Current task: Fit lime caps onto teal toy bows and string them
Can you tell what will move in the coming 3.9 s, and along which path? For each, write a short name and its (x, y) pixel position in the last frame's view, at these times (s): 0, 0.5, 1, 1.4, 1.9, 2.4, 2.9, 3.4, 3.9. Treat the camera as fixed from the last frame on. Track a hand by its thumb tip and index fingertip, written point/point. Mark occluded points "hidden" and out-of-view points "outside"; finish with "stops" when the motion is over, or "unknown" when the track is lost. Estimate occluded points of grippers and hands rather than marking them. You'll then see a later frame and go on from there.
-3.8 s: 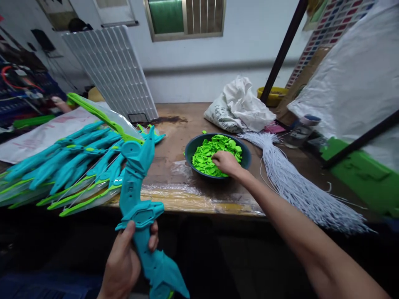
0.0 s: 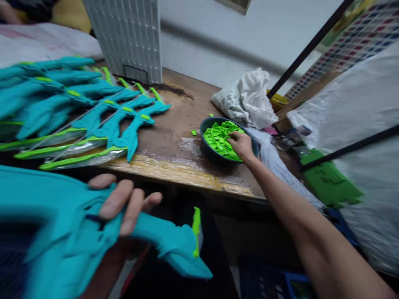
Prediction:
teal toy bow with lime limbs: (84, 224) (102, 254) (120, 285) outside outside (158, 289) (177, 271) (182, 254) (186, 243)
lime plastic cap: hidden hidden outside outside outside (167, 287) (187, 257) hidden hidden
right hand: (224, 140)/(225, 138) outside outside outside outside outside/(163, 289) outside/(191, 277) (248, 187)/(249, 188) unknown

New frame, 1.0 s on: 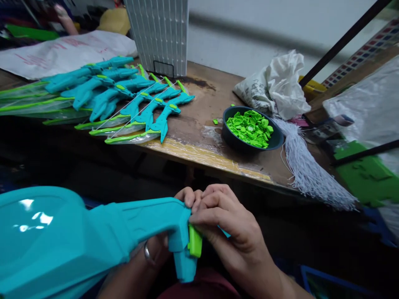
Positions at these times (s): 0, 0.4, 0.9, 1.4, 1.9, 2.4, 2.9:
teal toy bow with lime limbs: (175, 206) (184, 223) (191, 225) (195, 220) (209, 212) (210, 208) (211, 205)
lime plastic cap: (195, 241) (194, 225) (201, 224) (205, 215) (215, 206) hidden hidden
right hand: (198, 224)/(190, 230) (198, 240)/(195, 227) (208, 236)/(200, 227) (189, 263)/(202, 216) (203, 235)/(218, 220) (270, 171)/(271, 173) unknown

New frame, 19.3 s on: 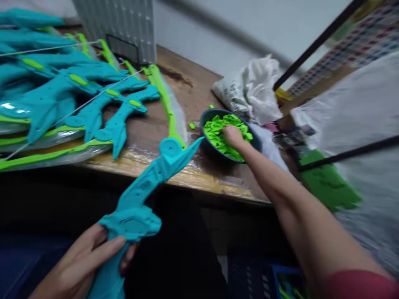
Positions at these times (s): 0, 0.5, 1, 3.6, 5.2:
teal toy bow with lime limbs: (131, 224) (131, 227) (119, 234) outside (64, 285)
lime plastic cap: hidden hidden hidden (230, 130) outside
left hand: (129, 232)/(132, 233) (129, 236)/(134, 234) (117, 243)/(122, 236) unknown
right hand: (216, 132)/(219, 130) (220, 134)/(225, 135) (224, 139)/(225, 141) (230, 129)/(227, 127) unknown

